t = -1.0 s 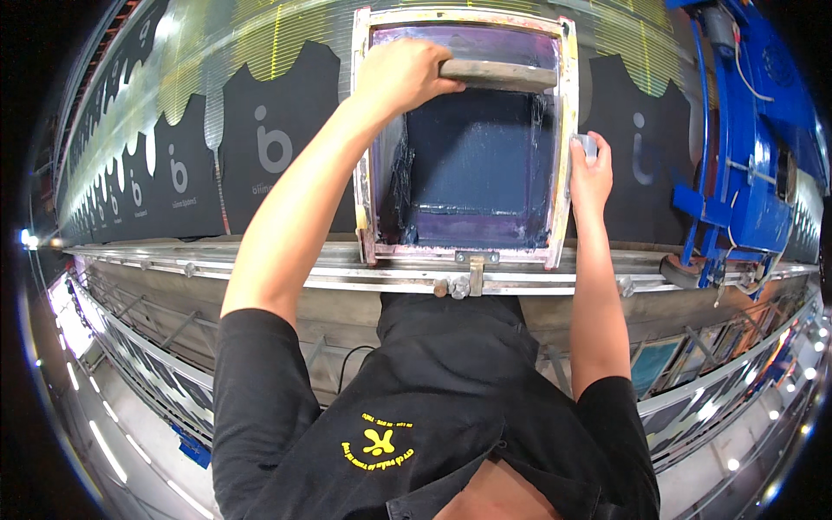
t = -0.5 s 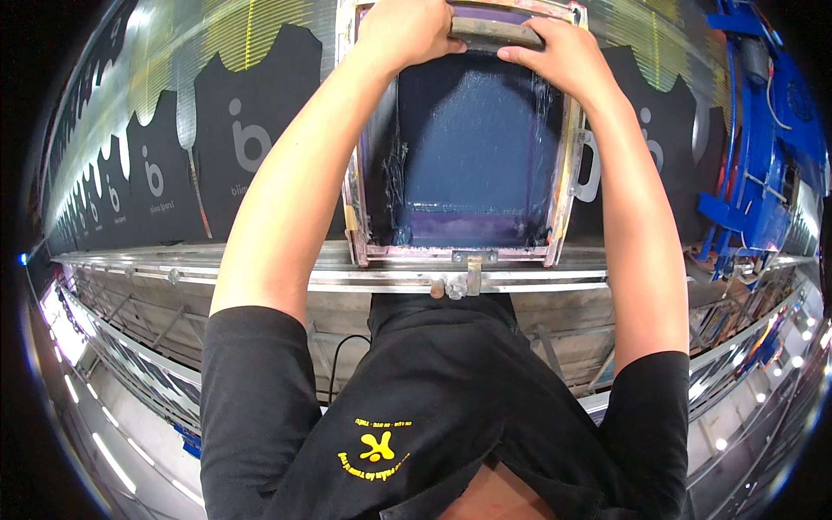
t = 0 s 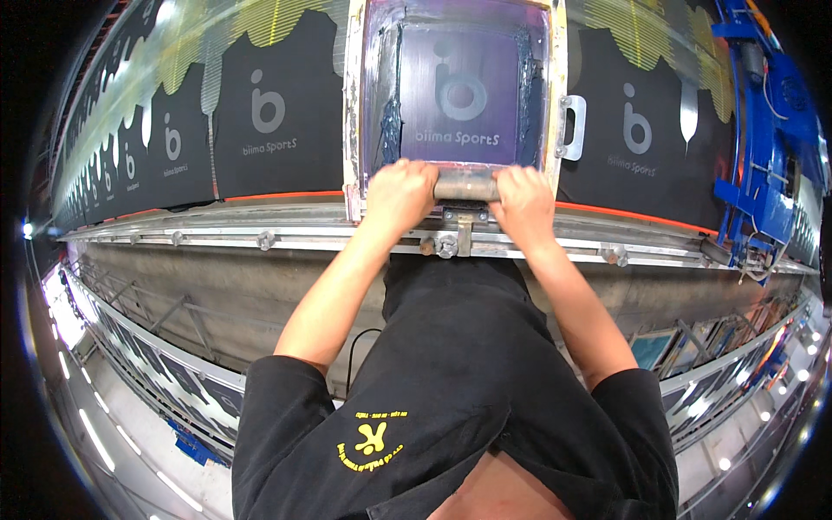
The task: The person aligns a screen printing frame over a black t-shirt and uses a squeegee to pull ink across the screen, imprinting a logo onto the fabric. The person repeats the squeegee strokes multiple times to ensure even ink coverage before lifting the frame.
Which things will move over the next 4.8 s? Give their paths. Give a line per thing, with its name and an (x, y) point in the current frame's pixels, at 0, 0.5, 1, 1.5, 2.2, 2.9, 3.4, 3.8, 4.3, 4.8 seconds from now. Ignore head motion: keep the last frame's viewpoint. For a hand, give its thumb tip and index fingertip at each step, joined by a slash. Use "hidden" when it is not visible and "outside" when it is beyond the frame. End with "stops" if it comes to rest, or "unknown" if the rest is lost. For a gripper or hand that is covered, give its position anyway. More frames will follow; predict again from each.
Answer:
screen printing frame: (456, 94) (456, 94) (456, 94) (456, 94) (456, 94) (461, 96) (374, 86) (275, 109) (282, 111) (268, 110)
wooden-handled squeegee: (464, 186) (471, 97) (459, 142) (462, 16) (455, 163) (463, 96) (378, 185) (269, 190) (265, 48) (268, 90)
left hand: (423, 186)/(427, 175) (446, 113)/(425, 96) (426, 147)/(421, 134) (447, 34)/(423, 21) (436, 172)/(425, 146) (426, 108)/(433, 88) (346, 200)/(354, 176) (249, 210)/(254, 188) (250, 60)/(250, 51) (257, 104)/(246, 98)
right hand: (494, 202)/(497, 179) (498, 113)/(513, 96) (490, 151)/(495, 132) (478, 34)/(503, 24) (503, 127)/(515, 128) (582, 88)/(577, 96) (512, 66)/(515, 67) (371, 84)/(380, 83) (356, 79)/(376, 78) (282, 97)/(293, 80)

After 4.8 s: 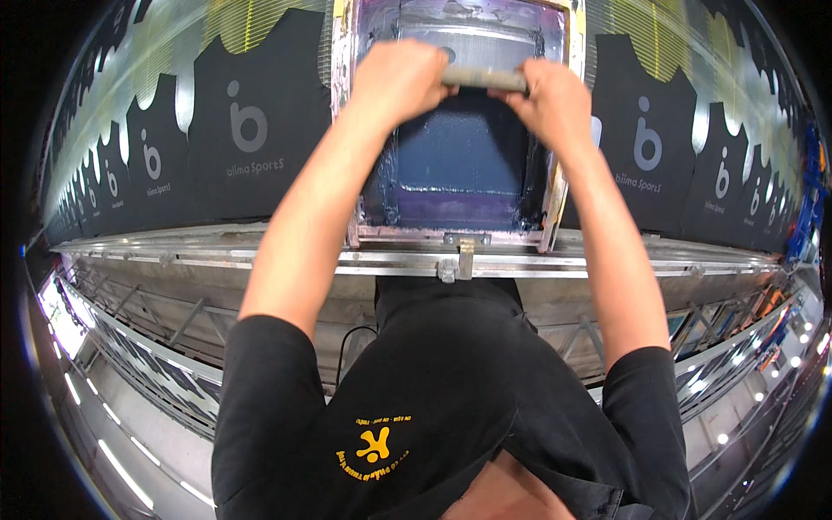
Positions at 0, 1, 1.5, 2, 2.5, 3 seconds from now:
wooden-handled squeegee: (476, 81) (479, 22) (474, 105) (467, 180) (476, 187) (490, 26)
left hand: (451, 92)/(427, 78) (461, 46)/(431, 25) (453, 130)/(419, 102) (449, 183)/(423, 166) (470, 207)/(443, 176) (463, 42)/(450, 17)
right hand: (498, 97)/(522, 81) (505, 44)/(530, 34) (494, 126)/(528, 109) (490, 185)/(510, 168) (497, 193)/(527, 183) (592, 117)/(588, 120)

